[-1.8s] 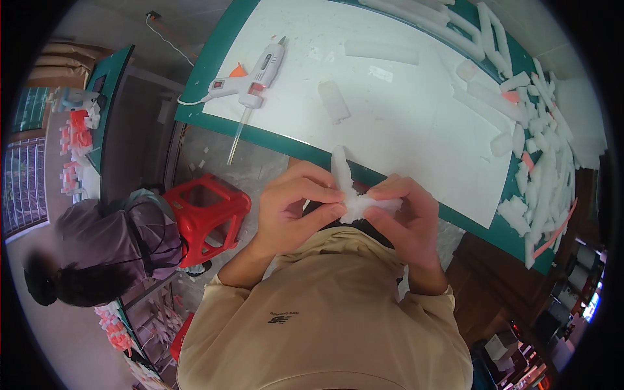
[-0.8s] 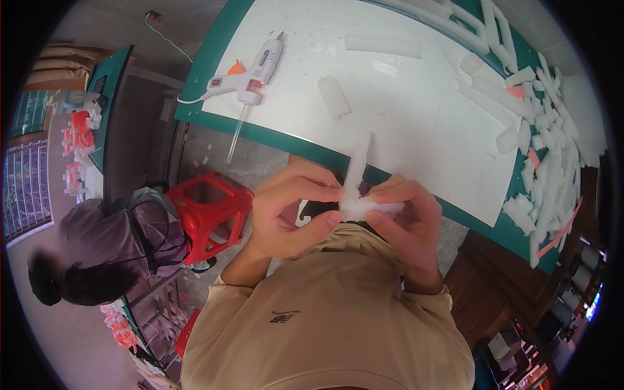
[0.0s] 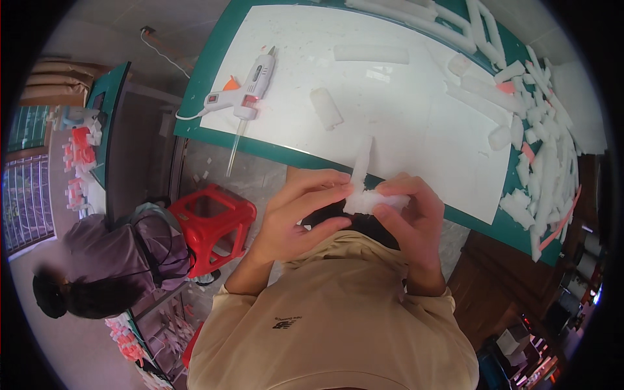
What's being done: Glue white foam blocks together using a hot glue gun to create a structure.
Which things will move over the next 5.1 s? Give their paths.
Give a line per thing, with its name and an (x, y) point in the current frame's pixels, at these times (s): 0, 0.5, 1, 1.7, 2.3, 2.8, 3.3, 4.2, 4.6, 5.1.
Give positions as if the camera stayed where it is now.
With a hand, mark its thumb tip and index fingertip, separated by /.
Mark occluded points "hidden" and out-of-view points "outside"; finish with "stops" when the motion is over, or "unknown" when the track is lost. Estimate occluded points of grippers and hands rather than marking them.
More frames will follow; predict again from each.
white hot glue gun: (251, 90) (251, 90) (251, 90) (251, 90) (251, 90) (251, 90) (254, 87) (283, 166) stops
L-shaped white foam assembly: (360, 183) (402, 196) (388, 188) (440, 128) (422, 123) stops
short white foam block: (326, 108) (326, 108) (326, 108) (326, 108) (329, 109) (385, 160) (407, 162) (378, 153) (373, 156) (371, 157)
left hand: (339, 217)/(345, 189) (375, 207)/(389, 179) (383, 172)/(387, 141) (349, 131)/(339, 102) (330, 130)/(313, 103) (360, 186)/(358, 162) (225, 110)/(236, 84) (266, 187)/(281, 157) (264, 188)/(280, 160) (263, 186)/(276, 160)
right hand: (375, 210)/(382, 192) (415, 214)/(420, 177) (454, 237)/(449, 162) (444, 161)/(456, 138) (432, 164)/(449, 142) (388, 174)/(388, 155) (405, 171)/(404, 157) (380, 164)/(380, 149) (374, 168)/(373, 152) (373, 168)/(372, 153)

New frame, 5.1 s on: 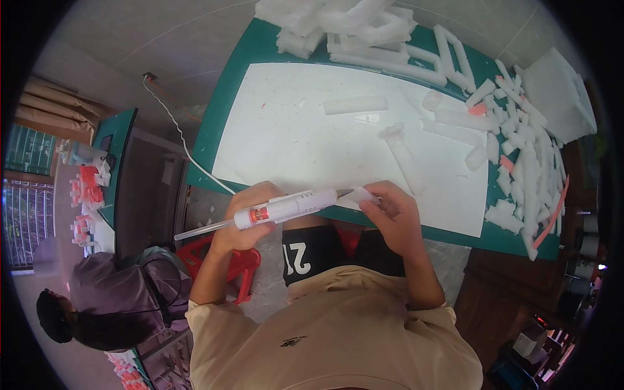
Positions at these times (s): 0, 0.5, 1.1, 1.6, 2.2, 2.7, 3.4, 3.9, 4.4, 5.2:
white hot glue gun: (286, 208) (280, 195) (259, 140) stops
short white foam block: (362, 196) (376, 190) (442, 190) (446, 198) (444, 199) (440, 192) (436, 187) stops
left hand: (272, 228)/(281, 206) (267, 217)/(275, 193) (237, 160)/(243, 139) (324, 190)/(338, 171) (396, 189)/(416, 175) (397, 191)/(417, 176) (405, 193)/(418, 178) stops
right hand: (365, 206)/(363, 192) (377, 200)/(375, 185) (448, 197)/(449, 182) (442, 207)/(447, 188) (437, 211)/(445, 190) (437, 203)/(443, 182) (433, 198)/(438, 173) stops

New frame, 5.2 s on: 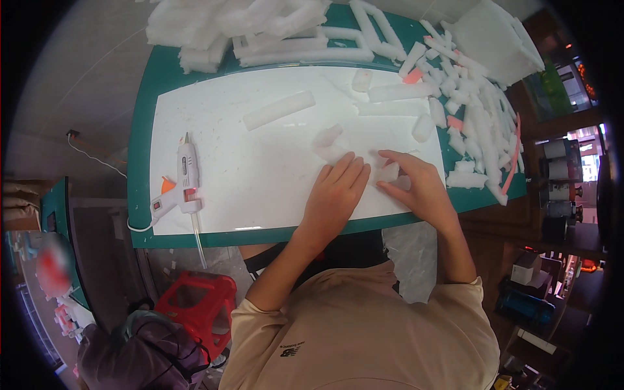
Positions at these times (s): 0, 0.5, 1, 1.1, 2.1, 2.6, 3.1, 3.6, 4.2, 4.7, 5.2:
L-shaped white foam assembly: (331, 152) (332, 153) (333, 152) (329, 151) (327, 157) (340, 165) stops
long white foam strip: (279, 110) (279, 110) (279, 110) (279, 110) (279, 110) (279, 110) (279, 110) (282, 106) (339, 253) (352, 241) (309, 217)
left hand: (357, 187)/(365, 168) (357, 186)/(365, 169) (358, 183)/(365, 169) (350, 184)/(360, 168) (352, 185)/(360, 170) (352, 212)/(357, 192) (246, 196)/(243, 186) (262, 123)/(263, 102) (329, 283)/(329, 251) (175, 207)/(172, 185) (172, 209)/(173, 189)
right hand: (384, 185)/(382, 154) (383, 186)/(382, 154) (383, 187)/(385, 141) (378, 186)/(383, 139) (377, 193)/(397, 144) (384, 187)/(402, 142) (380, 197)/(397, 153) (397, 202)/(415, 164) (335, 270)/(325, 233) (350, 256)/(338, 219) (315, 237)/(304, 207)

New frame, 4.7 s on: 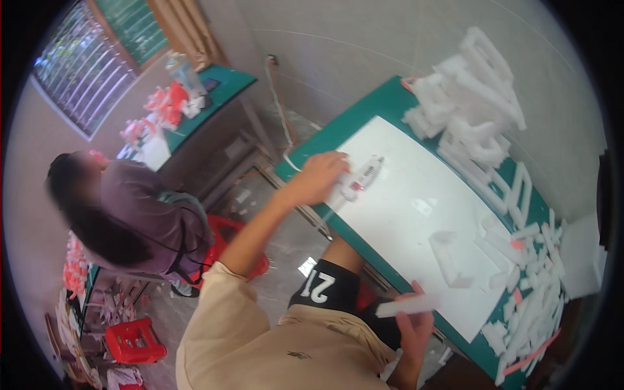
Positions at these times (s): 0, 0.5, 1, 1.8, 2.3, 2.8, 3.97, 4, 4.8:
white hot glue gun: (360, 178) (353, 178) (326, 221) (334, 224) (335, 212) (375, 194) (384, 192) stops
long white foam strip: (408, 306) (403, 268) (394, 252) (395, 254) (412, 255) (462, 281) (463, 262) (462, 262) (459, 252)
left hand: (332, 182)/(348, 171) (330, 182)/(344, 173) (311, 232)/(322, 224) (317, 233)/(326, 229) (322, 225)/(337, 212) (347, 198)/(363, 184) (438, 240)/(458, 226) (438, 240)/(458, 225) (441, 244)/(459, 231)
right hand: (398, 314)/(413, 286) (393, 283)/(405, 260) (389, 266)/(404, 243) (391, 267)/(406, 246) (404, 272)/(422, 254) (457, 300)/(473, 280) (464, 282)/(474, 262) (464, 281)/(474, 261) (460, 275)/(470, 255)

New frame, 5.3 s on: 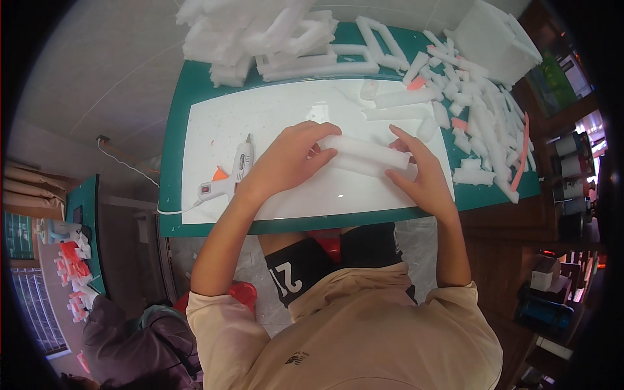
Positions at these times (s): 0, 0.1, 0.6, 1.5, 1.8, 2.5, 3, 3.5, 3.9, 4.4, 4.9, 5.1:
white hot glue gun: (241, 169) (241, 169) (241, 169) (241, 169) (241, 169) (241, 169) (241, 169) (241, 169) (239, 179) (238, 179) (269, 168) (269, 167)
long white foam strip: (364, 150) (363, 150) (356, 148) (356, 148) (357, 149) (360, 140) (365, 145) (396, 131) (406, 128) (402, 143) (399, 148) (397, 150)
left hand: (332, 153)/(337, 135) (330, 153)/(335, 136) (324, 151)/(326, 136) (323, 151)/(325, 136) (324, 151)/(328, 136) (323, 146)/(327, 129) (327, 152)/(334, 133) (252, 155)/(264, 120) (213, 205)/(221, 178) (233, 204)/(234, 188) (263, 194)/(267, 179) (264, 190)/(265, 183)
right hand: (393, 175)/(392, 130) (393, 174)/(393, 133) (394, 174)/(393, 136) (393, 174)/(391, 142) (394, 173)/(391, 144) (390, 175)/(394, 135) (389, 164)/(395, 133) (414, 152)/(420, 129) (419, 151)/(424, 134) (414, 165)/(419, 147) (410, 170)/(417, 151) (409, 170)/(415, 151)

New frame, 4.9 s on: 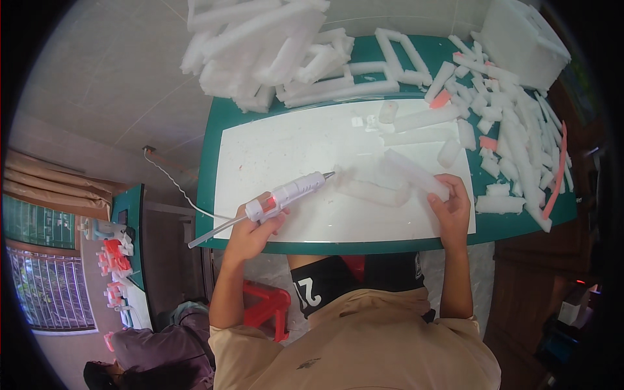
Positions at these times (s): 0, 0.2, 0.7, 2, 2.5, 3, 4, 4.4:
white hot glue gun: (286, 195) (286, 194) (286, 194) (303, 200) (317, 211) (327, 207) (327, 210) (313, 213)
L-shaped white foam assembly: (372, 192) (372, 192) (372, 192) (371, 193) (351, 187) (345, 188) (344, 189) (349, 186)
short white foam block: (402, 195) (402, 195) (402, 195) (403, 196) (385, 195) stops
long white foam strip: (417, 175) (415, 176) (413, 176) (414, 163) (393, 163) (386, 165) (384, 167) (389, 167)
left hand: (279, 219)/(285, 204) (280, 216)/(282, 208) (282, 213)/(281, 209) (283, 220)/(291, 199) (300, 227)/(310, 207) (308, 223)/(312, 211) (308, 225)/(309, 215) (296, 229)/(305, 211)
right hand: (428, 197)/(436, 177) (427, 198)/(434, 177) (425, 199)/(432, 178) (422, 190)/(427, 174) (404, 190)/(410, 173) (398, 192)/(404, 175) stops

